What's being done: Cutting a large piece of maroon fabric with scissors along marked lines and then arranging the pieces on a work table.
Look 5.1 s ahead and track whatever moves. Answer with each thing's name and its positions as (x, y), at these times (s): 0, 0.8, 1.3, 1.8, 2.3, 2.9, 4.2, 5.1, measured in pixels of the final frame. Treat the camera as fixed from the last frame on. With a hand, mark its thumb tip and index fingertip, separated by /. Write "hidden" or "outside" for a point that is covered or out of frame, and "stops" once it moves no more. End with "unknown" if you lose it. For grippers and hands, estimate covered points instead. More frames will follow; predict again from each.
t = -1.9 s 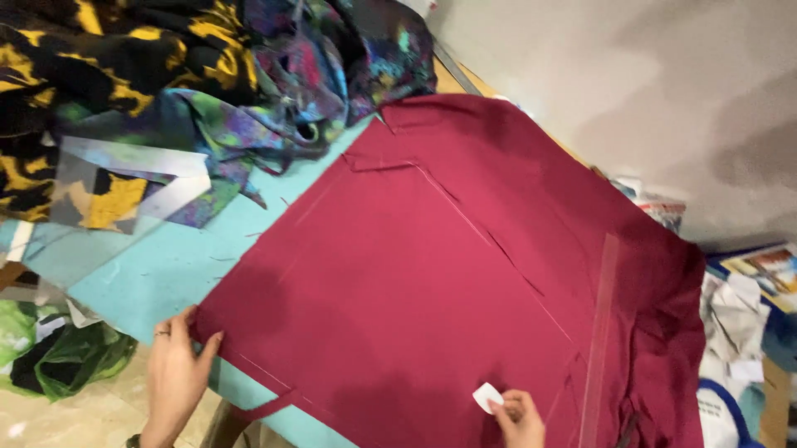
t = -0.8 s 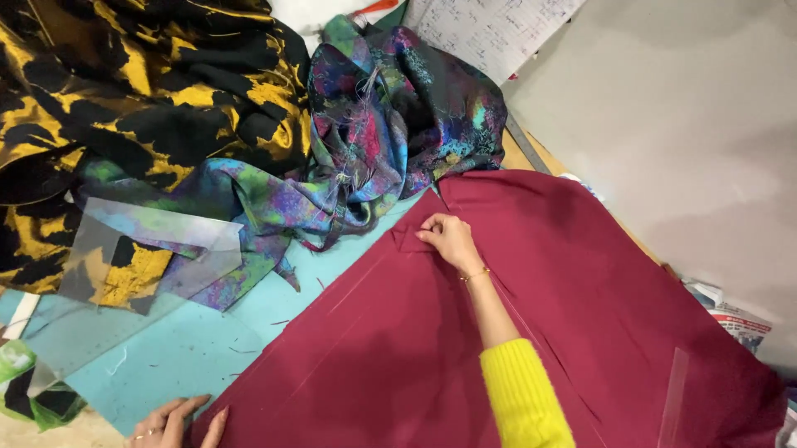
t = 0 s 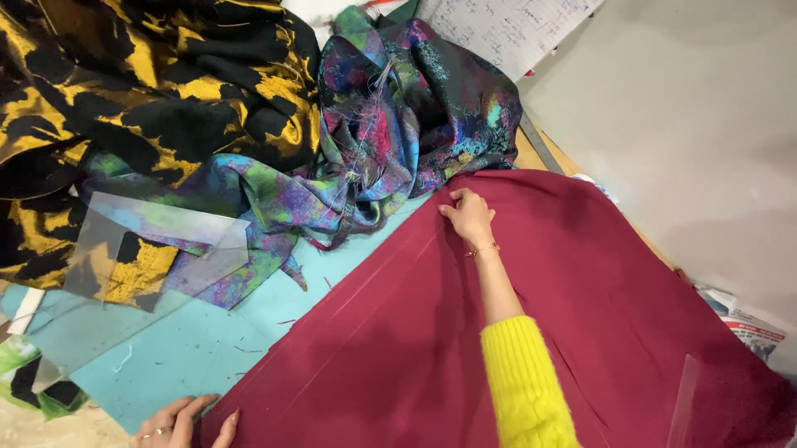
cut maroon fabric panel: (398, 361) (403, 418) outside (414, 232) (449, 375) (410, 330) (404, 386) (409, 373)
left hand: (238, 415)/(214, 395) (231, 411)/(228, 397) (146, 337)/(154, 329) unknown
right hand: (440, 206)/(451, 202) (528, 375)/(532, 353) outside outside outside outside outside outside

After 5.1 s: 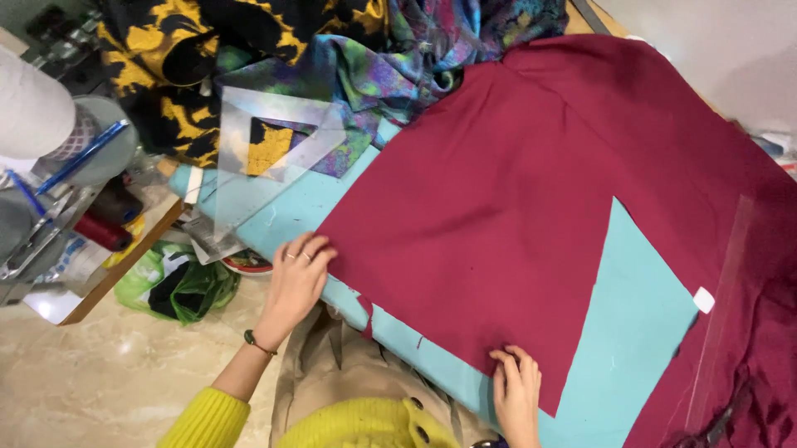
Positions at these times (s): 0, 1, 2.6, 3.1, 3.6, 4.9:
cut maroon fabric panel: (479, 230) (442, 211) (442, 211) (442, 211) (448, 224) (457, 238)
black tailor's scissors: hidden (735, 446) (749, 416) (711, 440) outside outside
left hand: (320, 263)/(330, 252) (534, 408)/(532, 389) (558, 441)/(548, 430) (565, 438)/(563, 429) (568, 426)/(574, 435) (556, 416)/(561, 429)
right hand: (501, 370)/(492, 356) outside outside/(712, 439) unknown

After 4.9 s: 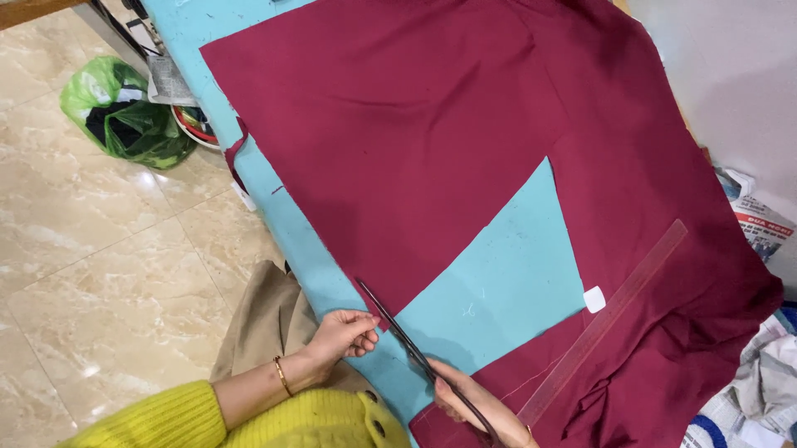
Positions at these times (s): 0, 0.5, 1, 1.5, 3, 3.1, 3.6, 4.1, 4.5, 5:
black tailor's scissors: (420, 357) (403, 339) (388, 316) (370, 299) (337, 261) (339, 266) (536, 343) (511, 385) (479, 351) (450, 321)
long thin maroon fabric strip: hidden (366, 306) (359, 303) (352, 298) (336, 285) (337, 290) (305, 289) (317, 257) (315, 313) (271, 208)
left hand: (380, 318)/(377, 330) (381, 319)/(374, 337) (380, 319)/(376, 332) (380, 321)/(376, 336) (382, 329)/(378, 334) (382, 331)/(378, 345) (270, 287)/(278, 288) (353, 305)/(349, 305) (332, 277)/(333, 285) (256, 169)/(231, 144)
right hand: (431, 378)/(409, 374) (414, 358)/(393, 351) (398, 330)/(398, 314) (373, 308)/(391, 325) (341, 268)/(355, 285) (340, 274)/(362, 293) (528, 356)/(512, 351) (501, 413)/(500, 391) (475, 385)/(470, 360) (447, 362)/(443, 340)

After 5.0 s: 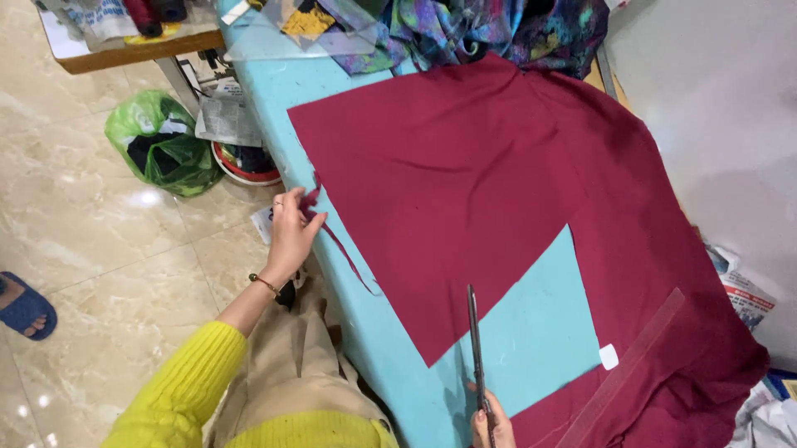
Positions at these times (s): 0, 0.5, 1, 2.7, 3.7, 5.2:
black tailor's scissors: (478, 367) (411, 295) (365, 269) outside (488, 434) (479, 432)
long thin maroon fabric strip: (342, 251) (252, 193) (204, 99) hidden (262, 127) (262, 127)
short maroon fabric scrap: (309, 199) (201, 146) (179, 28) hidden hidden hidden
left hand: (323, 214)/(304, 191) (202, 136)/(205, 136) (175, 13)/(174, 8) (403, 377)/(437, 356) (410, 383)/(428, 349) (409, 382)/(425, 348)
right hand: (477, 407)/(470, 386) (408, 331)/(403, 314) (356, 302)/(357, 295) outside outside/(472, 443) outside/(471, 436)

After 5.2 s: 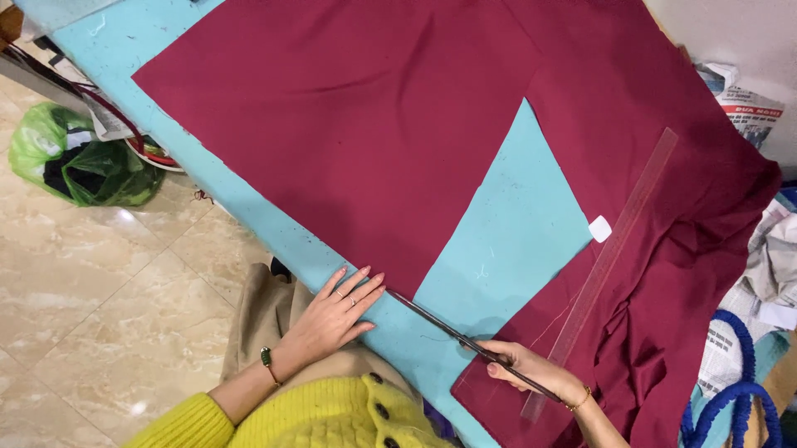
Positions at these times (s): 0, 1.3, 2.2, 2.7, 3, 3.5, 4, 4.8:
black tailor's scissors: (471, 345) (465, 342) (463, 340) (463, 340) (463, 343) (461, 362) (539, 396) (720, 355)
left hand: (378, 326)/(385, 287) (374, 324)/(377, 283) (373, 323)/(375, 282) (372, 324)/(374, 282) (373, 324)/(374, 282) (362, 308)/(370, 278) (405, 345)/(414, 334) (340, 247)/(357, 232)
right hand: (483, 367)/(466, 349) (474, 360)/(457, 353) (471, 356)/(455, 353) (470, 356)/(456, 357) (469, 356)/(457, 359) (462, 386)/(458, 370) (532, 428)/(512, 391) (688, 366)/(708, 373)

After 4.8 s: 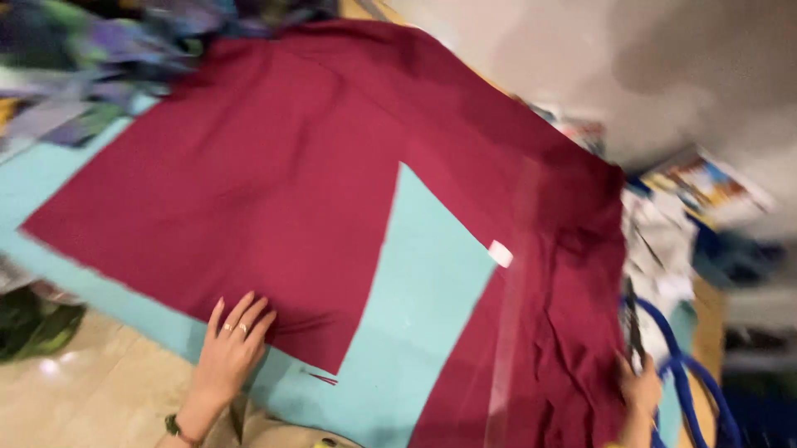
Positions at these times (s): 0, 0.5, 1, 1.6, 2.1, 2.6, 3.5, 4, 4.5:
cut maroon fabric panel: (237, 199) (237, 199) (271, 210) (292, 232) (237, 107) (186, 68) hidden hidden hidden
white tailor's chalk: (499, 254) (499, 254) (499, 254) (499, 254) (499, 254) (499, 254) (499, 254) (499, 254) (520, 261)
long clear straight ruler: (512, 305) (512, 305) (512, 305) (512, 305) (512, 305) (507, 287) (652, 399) (659, 387) (659, 387)
left hand: (259, 333)/(272, 314) (150, 282)/(147, 265) (107, 190)/(102, 188) (218, 198)/(204, 169) (131, 18)/(156, 30) unknown

